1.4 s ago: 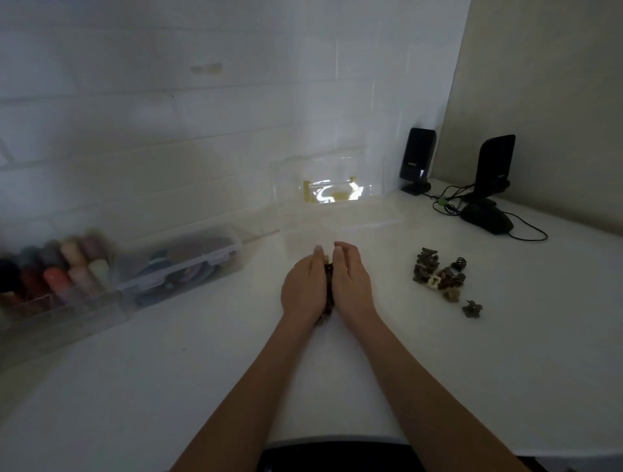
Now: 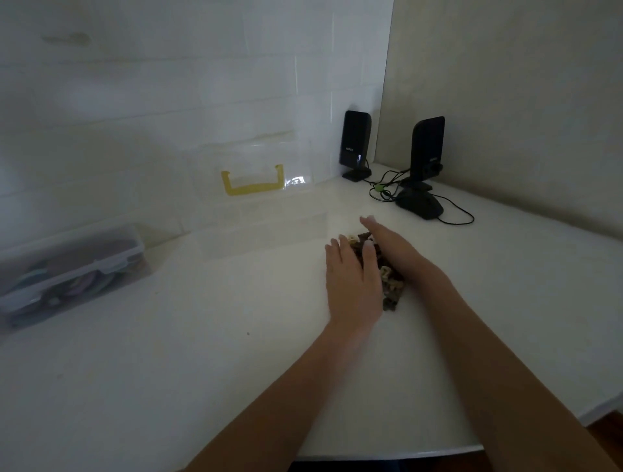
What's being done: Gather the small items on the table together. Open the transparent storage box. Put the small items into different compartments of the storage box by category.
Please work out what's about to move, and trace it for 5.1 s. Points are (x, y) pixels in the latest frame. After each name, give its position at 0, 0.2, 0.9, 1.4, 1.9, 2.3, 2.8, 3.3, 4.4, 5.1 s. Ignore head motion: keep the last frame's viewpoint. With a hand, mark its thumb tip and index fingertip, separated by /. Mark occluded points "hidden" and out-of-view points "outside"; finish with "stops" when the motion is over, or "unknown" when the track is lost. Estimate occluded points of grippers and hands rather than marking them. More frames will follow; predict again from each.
transparent storage box with yellow handle: (259, 209) (259, 209) (259, 209) (259, 209) (236, 247) (249, 263) (267, 257) (270, 237) (263, 228) (259, 232)
pile of brown hair clips: (386, 275) (387, 284) (351, 346) (289, 327) stops
tiny yellow clip: hidden hidden hidden hidden hidden hidden hidden (306, 256) (247, 258) (201, 294)
left hand: (352, 251)/(341, 237) (354, 256)/(353, 245) (329, 261)/(326, 252) (194, 251)/(192, 237) (157, 242)/(186, 256) (171, 256)/(187, 266) (183, 249)/(204, 266) (197, 230)/(208, 240) (177, 215)/(201, 230) (166, 216)/(191, 230)
right hand: (362, 213)/(359, 220) (349, 225)/(335, 239) (346, 252)/(327, 271) (263, 238)/(257, 203) (237, 265)/(235, 267) (281, 253)/(268, 240) (323, 263)/(337, 265) (307, 259)/(309, 254) (248, 267)/(252, 260) (319, 274)/(311, 274)

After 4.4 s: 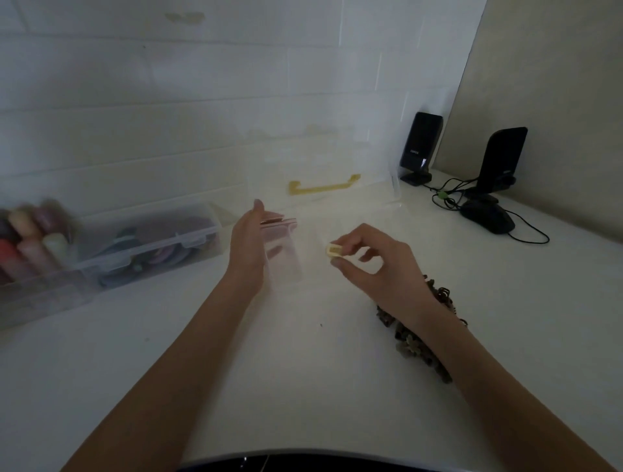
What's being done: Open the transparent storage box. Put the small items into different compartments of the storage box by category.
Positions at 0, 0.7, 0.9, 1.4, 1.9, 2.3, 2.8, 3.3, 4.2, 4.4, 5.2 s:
tiny yellow clip: (335, 250) (274, 279) (274, 280) (274, 280) (282, 283) hidden hidden hidden hidden hidden hidden
brown square claw clip: hidden hidden hidden (386, 269) (318, 268) (287, 282) stops
brown square claw clip: hidden hidden hidden hidden hidden hidden hidden (363, 271) (280, 270) stops
cream claw clip: (366, 287) (366, 287) (366, 287) (366, 287) (366, 287) (366, 287) (366, 287) (366, 287) (366, 287) (366, 287) (343, 284)
right hand: (334, 259)/(342, 253) (397, 276)/(389, 274) (392, 281)/(376, 274) (388, 264)/(381, 257) (321, 263)/(320, 259) (335, 252)/(335, 250) (375, 283)/(364, 278) (368, 258)/(350, 254) (297, 268)/(290, 250) (360, 258)/(359, 255) (338, 294)/(334, 278)

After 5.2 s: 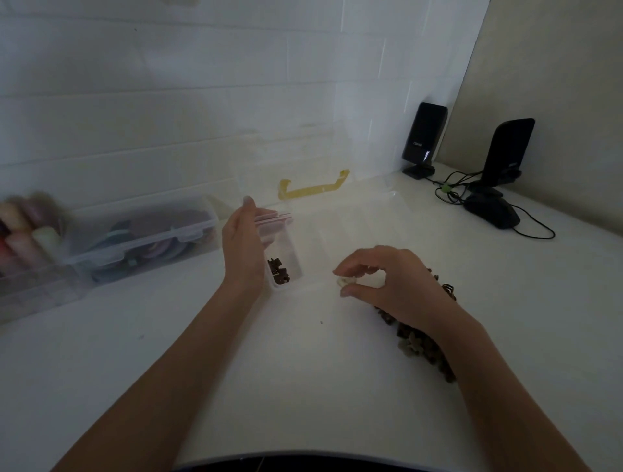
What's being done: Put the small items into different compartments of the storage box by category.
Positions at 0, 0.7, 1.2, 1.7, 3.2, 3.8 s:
cream claw clip: (346, 282) (326, 250) (306, 273) (302, 271) (308, 272) (306, 274)
brown square claw clip: hidden hidden (380, 300) (379, 299) (277, 251) (274, 252)
right hand: (338, 290)/(334, 274) (323, 264)/(336, 264) (386, 258)/(381, 260) (373, 297)/(373, 293) (401, 249)/(393, 259) (373, 273)/(367, 267)

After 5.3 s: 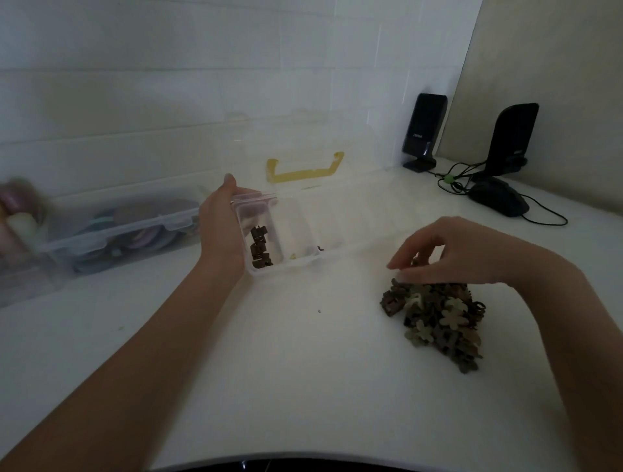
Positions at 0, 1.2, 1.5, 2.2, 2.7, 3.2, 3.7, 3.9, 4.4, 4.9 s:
transparent storage box with yellow handle: (319, 202) (336, 203) (329, 203) (321, 199) (338, 204) (337, 203) (331, 202) (335, 202) (346, 202) (346, 201)
brown square claw clip: (262, 261) (272, 270) (263, 269) (259, 266) (272, 273) (272, 273) (269, 271) (273, 272) (283, 276) hidden
brown square claw clip: (259, 249) (271, 253) (262, 252) (257, 250) (271, 255) (271, 255) (267, 253) (270, 254) (280, 257) (283, 256)
cream claw clip: (293, 256) (304, 267) (297, 264) (292, 260) (306, 269) (306, 268) (301, 266) (305, 266) (314, 273) (319, 271)
brown square claw clip: (259, 234) (272, 235) (265, 234) (258, 233) (273, 236) (273, 237) (269, 236) (272, 236) (282, 238) (285, 239)
taupe flower hair clip: (320, 248) (332, 259) (326, 256) (320, 252) (335, 261) hidden hidden hidden hidden hidden
gray flower hair clip: (400, 286) (346, 230) (332, 257) (326, 253) (341, 262) (338, 263) (334, 259) (338, 261) (348, 264) (350, 266)
dark brown flower hair clip: hidden (383, 277) (383, 277) (370, 267) (345, 233) (334, 251) (330, 248) (331, 246) (328, 244) (325, 243)
brown square claw clip: (391, 304) (391, 304) (391, 304) (391, 304) (391, 304) (391, 304) (349, 292) (331, 273) (321, 256) (287, 274)
left hand: (233, 173)/(259, 197) (248, 173)/(275, 201) (239, 173)/(262, 199) (232, 172)/(252, 199) (249, 173)/(273, 201) (249, 174)/(274, 202) (245, 175)/(269, 202) (248, 175)/(273, 204) (260, 177)/(283, 204) (259, 177)/(285, 205)
right hand: (395, 278)/(388, 272) (345, 237)/(350, 229) (361, 222)/(363, 224) (359, 279)/(369, 269) (348, 246)/(342, 224) (348, 274)/(370, 267) (337, 308)/(338, 288) (327, 289)/(319, 272) (315, 268)/(311, 249) (334, 240)/(329, 234)

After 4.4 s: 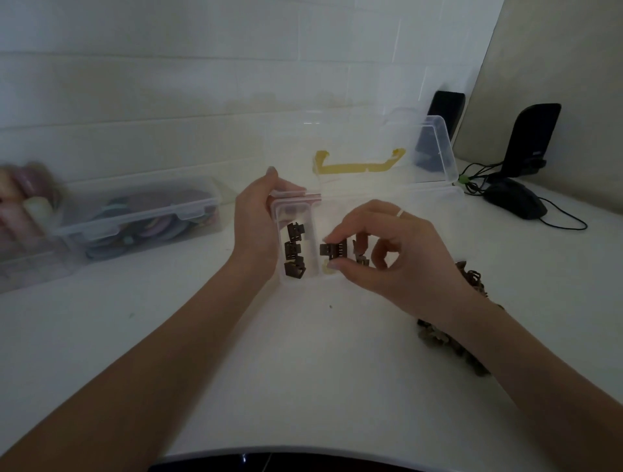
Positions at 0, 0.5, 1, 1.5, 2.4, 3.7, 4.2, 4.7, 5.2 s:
transparent storage box with yellow handle: (362, 197) (362, 195) (336, 195) (327, 195) (299, 188) (326, 191) (328, 191) stops
pile of brown hair clips: (448, 336) (448, 336) (448, 336) (451, 327) (383, 307) (379, 313) stops
brown square claw clip: (293, 250) (296, 250) (275, 243) (272, 242) (249, 234) (256, 238) stops
cream claw clip: (327, 268) (331, 265) (310, 253) (305, 253) (285, 242) (289, 253) stops
brown square claw clip: (296, 231) (299, 232) (273, 227) (269, 227) (246, 220) (260, 220) stops
gray flower hair clip: (362, 260) (365, 262) (342, 246) (338, 243) (315, 234) (321, 249) (321, 250) (321, 225) (325, 250)
dark brown flower hair clip: (342, 239) (340, 238) (337, 236) (333, 236) (310, 228) (317, 236) (319, 237) (320, 244) (320, 236)
brown square claw clip: (335, 250) (299, 268) (280, 258) (278, 257) (256, 248) (256, 256) stops
cream flower hair clip: hidden hidden hidden (422, 302) (362, 275) (356, 275) stops
left hand: (275, 168)/(299, 196) (275, 168)/(300, 197) (248, 167)/(274, 192) (242, 165)/(267, 187) (219, 162)/(239, 178) (238, 161)/(252, 182) (244, 162)/(258, 184) (248, 164)/(265, 182) (247, 165)/(262, 181)
right hand: (330, 262)/(327, 242) (350, 234)/(344, 228) (446, 205)/(432, 219) (459, 258)/(447, 254) (392, 219)/(374, 229) (369, 227)/(360, 206) (350, 252)/(325, 252) (346, 246)/(319, 215) (359, 232)/(354, 228)

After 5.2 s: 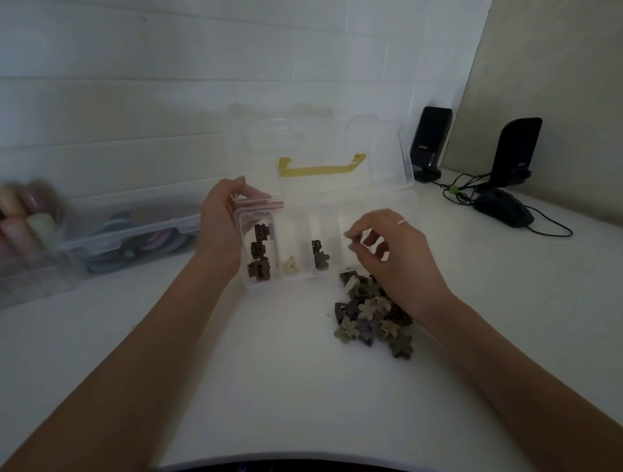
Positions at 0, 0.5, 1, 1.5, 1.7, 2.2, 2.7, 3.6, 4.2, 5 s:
transparent storage box with yellow handle: (326, 202) (321, 204) (319, 203) (321, 204) (323, 204) (332, 204) (334, 203) (325, 205) (327, 207) (309, 209)
gray flower hair clip: (321, 260) (318, 259) (317, 258) (318, 259) (319, 260) (323, 261) (327, 263) (323, 260) (326, 261) (315, 248)
cream flower hair clip: (352, 283) (352, 283) (352, 281) (332, 272) (333, 256) (304, 259) (303, 268) (296, 264) (298, 265) (292, 256)
gray flower hair clip: hidden hidden (347, 293) (347, 293) (347, 293) (347, 293) (347, 293) (343, 267) (325, 254) (315, 245)
left hand: (246, 179)/(261, 195) (240, 178)/(255, 196) (239, 178)/(250, 197) (241, 179)/(257, 198) (244, 180)/(260, 197) (255, 186)/(269, 197) (255, 184)/(270, 196) (248, 184)/(262, 199) (250, 184)/(264, 200) (237, 191)/(239, 204)
right hand: (354, 242)/(349, 238) (377, 270)/(353, 273) (357, 270)/(340, 267) (342, 273)/(333, 267) (344, 260)/(337, 253) (316, 262)/(310, 254) (352, 256)/(338, 263) (345, 253)/(346, 258) (365, 243)/(343, 251) (346, 274)/(335, 257)

